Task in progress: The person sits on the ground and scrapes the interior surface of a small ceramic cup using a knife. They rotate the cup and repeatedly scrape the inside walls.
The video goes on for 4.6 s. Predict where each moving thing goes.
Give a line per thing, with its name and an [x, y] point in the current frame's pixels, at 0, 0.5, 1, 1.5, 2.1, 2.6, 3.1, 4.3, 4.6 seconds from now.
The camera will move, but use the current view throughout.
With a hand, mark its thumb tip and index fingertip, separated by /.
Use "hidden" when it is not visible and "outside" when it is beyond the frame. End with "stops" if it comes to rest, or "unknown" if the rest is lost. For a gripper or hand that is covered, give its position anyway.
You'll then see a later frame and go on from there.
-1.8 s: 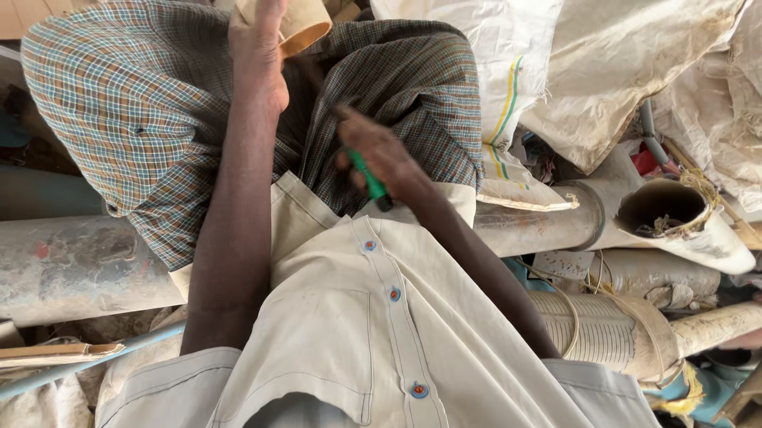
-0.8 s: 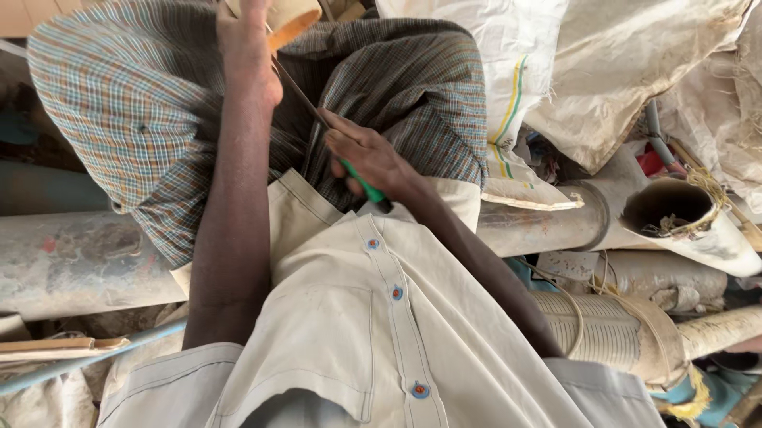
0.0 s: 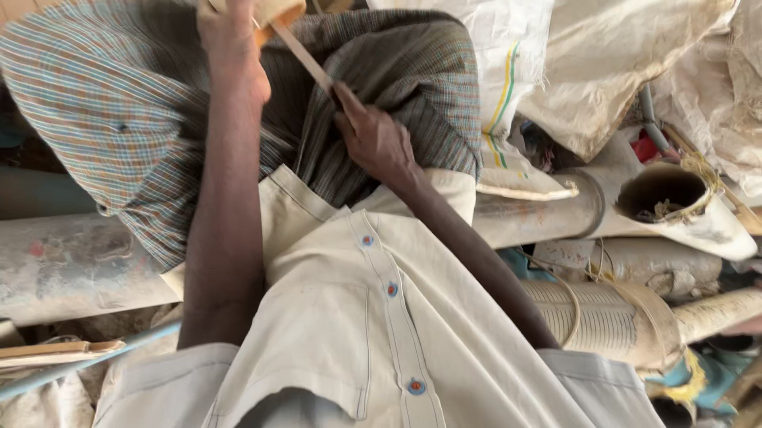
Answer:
cream cup with orange interior: [268, 11] [281, 18] [278, 15] [272, 14] [274, 14] [281, 24] [279, 18] [268, 19] [268, 21]
knife with green handle: [327, 86] [348, 85] [351, 85] [324, 97] [320, 110] [319, 117] [338, 75] [323, 111] [318, 116]
left hand: outside [268, 2]/outside outside outside outside [265, 8]/[237, 5] [263, 4]/[244, 4] [234, 10]/[245, 4] [242, 13]/[254, 6]
right hand: [338, 117]/[340, 82] [355, 121]/[359, 82] [355, 115]/[358, 80] [340, 116]/[335, 80] [340, 126]/[335, 97] [331, 141]/[331, 114] [348, 106]/[348, 74] [335, 125]/[336, 97] [335, 125]/[335, 100]

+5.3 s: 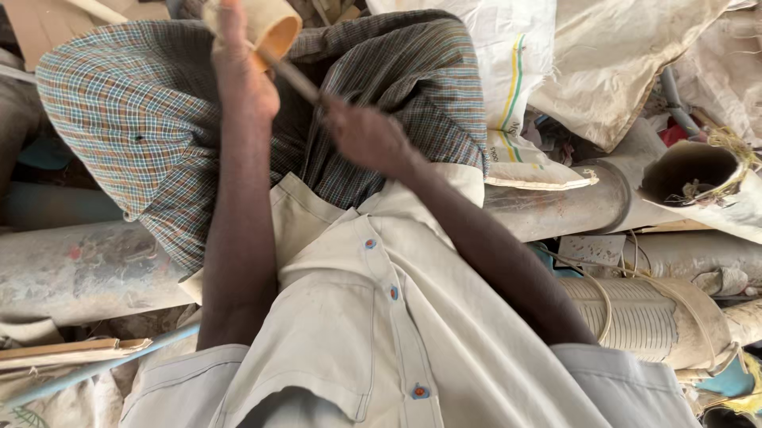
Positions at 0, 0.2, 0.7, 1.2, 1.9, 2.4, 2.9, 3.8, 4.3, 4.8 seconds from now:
cream cup with orange interior: [261, 26] [269, 25] [272, 26] [262, 21] [262, 28] [270, 35] [278, 33] [283, 37] [278, 29] [275, 33]
knife with green handle: [314, 96] [317, 87] [318, 89] [308, 98] [342, 84] [351, 62] [349, 66] [338, 102] [339, 91] [356, 72]
left hand: [231, 15]/[236, 10] [240, 17]/[242, 5] [236, 12]/[247, 11] [230, 11]/[251, 3] [238, 14]/[239, 16] [256, 18]/[244, 18] [256, 17]/[253, 13] [272, 23]/[249, 26] [272, 16]/[229, 28] [266, 18]/[223, 23]
right hand: [322, 112]/[322, 83] [333, 115]/[334, 89] [320, 111]/[324, 85] [324, 110]/[326, 87] [354, 101]/[351, 76] [372, 81]/[366, 56] [367, 93]/[359, 67] [367, 111]/[357, 86] [360, 101]/[353, 78] [365, 97]/[359, 74]

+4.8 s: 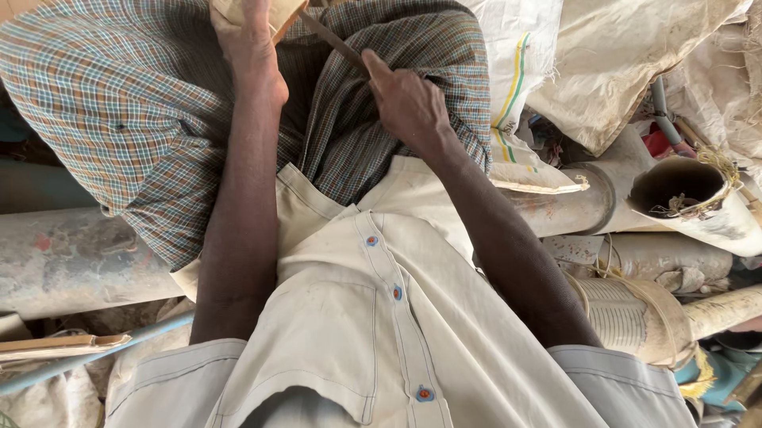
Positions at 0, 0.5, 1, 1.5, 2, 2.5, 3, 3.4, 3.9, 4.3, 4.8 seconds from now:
knife with green handle: [357, 61] [350, 61] [341, 72] [327, 86] [337, 74] [349, 64] [324, 80] [333, 75] [344, 52] [343, 57] [317, 84]
right hand: [366, 88]/[361, 62] [366, 90]/[362, 63] [367, 92]/[362, 68] [354, 99]/[347, 66] [357, 91]/[358, 79] [368, 92]/[360, 77] [372, 89]/[352, 56] [366, 94]/[345, 63] [378, 88]/[355, 54] [382, 92]/[357, 58] [370, 96]/[347, 65]

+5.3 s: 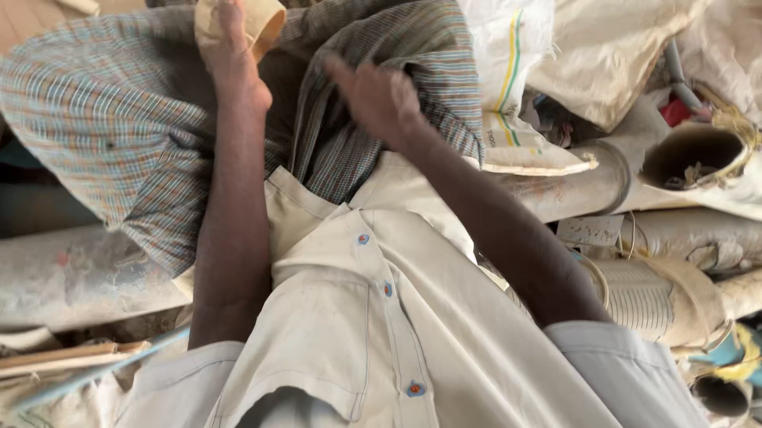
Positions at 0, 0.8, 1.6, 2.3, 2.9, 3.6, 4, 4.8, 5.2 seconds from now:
cream cup with orange interior: [250, 24] [251, 26] [255, 6] [253, 11] [256, 15] outside [626, 197] [565, 150] [491, 23]
knife with green handle: [321, 61] [326, 48] [307, 50] [300, 56] [305, 48] [493, 185] [720, 316] [627, 225] [577, 146]
left hand: [233, 10]/[215, 4] [232, 10]/[221, 2] outside [217, 5]/outside [208, 9]/outside outside [593, 225]/[612, 162] [576, 151]/[537, 109] [438, 5]/[489, 11]
right hand: [353, 94]/[328, 63] [362, 85]/[336, 49] [343, 88]/[324, 54] [330, 93]/[322, 71] [320, 91]/[310, 62] [504, 215]/[501, 175] [674, 331]/[653, 320] [604, 243]/[613, 222] [554, 183]/[566, 148]

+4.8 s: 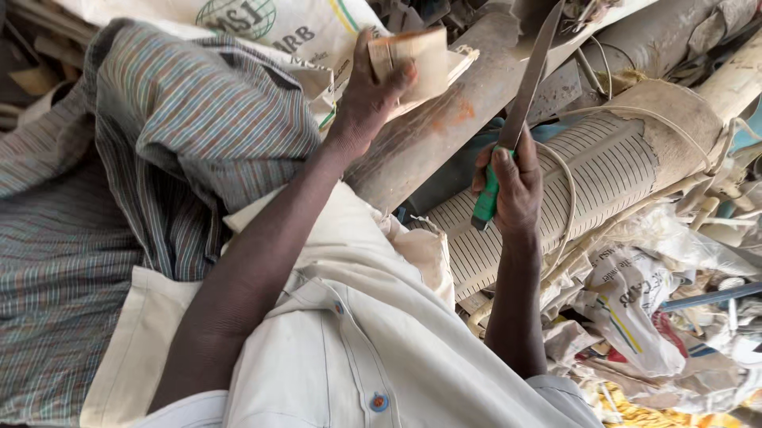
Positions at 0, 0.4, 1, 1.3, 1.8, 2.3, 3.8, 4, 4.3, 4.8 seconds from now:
cream cup with orange interior: [410, 65] [150, 28] outside [2, 147] [15, 151] [23, 143] [27, 152] [20, 155] [31, 155] outside
knife with green handle: [519, 113] [383, 80] [159, 174] [153, 181] [114, 228] [113, 218] [76, 179] [69, 197] [76, 188] [61, 214]
left hand: [405, 72]/[363, 28] [51, 71]/[153, 3] outside outside outside outside/[2, 124] outside outside outside/[1, 141] outside
right hand: [500, 151]/[508, 114] [383, 141]/[382, 85] [201, 207]/[172, 161] [180, 208]/[162, 164] [129, 245]/[109, 204] [123, 236]/[105, 190] [115, 183]/[82, 166] [111, 204]/[72, 183] [129, 197]/[81, 174] [117, 218]/[62, 190]

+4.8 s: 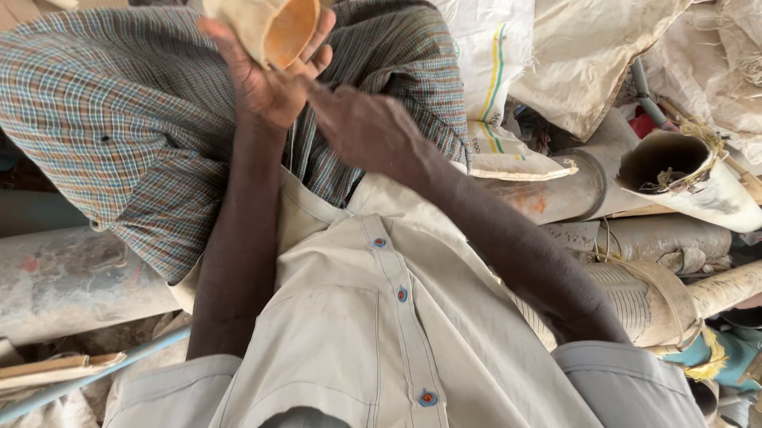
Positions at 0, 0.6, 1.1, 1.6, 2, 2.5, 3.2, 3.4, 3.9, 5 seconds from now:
cream cup with orange interior: [269, 26] [274, 31] [248, 24] [265, 17] [243, 12] [246, 24] [249, 23] [241, 10] [241, 28] [229, 14]
knife with green handle: [298, 80] [321, 53] [286, 79] [308, 34] [288, 37] [285, 68] [288, 74] [285, 28] [285, 59] [282, 21]
left hand: [210, 40]/[288, 0] [208, 36]/[285, 2] [191, 35]/outside [197, 31]/outside [187, 30]/outside [189, 40]/[229, 7] [195, 36]/[228, 3] [190, 26]/outside [183, 37]/[218, 1] [173, 26]/outside
right hand: [328, 111]/[315, 66] [330, 99]/[317, 54] [319, 101]/[298, 53] [326, 80]/[305, 37] [327, 81]/[298, 37] [321, 85]/[283, 41] [321, 95]/[289, 44] [337, 80]/[299, 32] [314, 80]/[279, 38] [318, 69]/[288, 28]

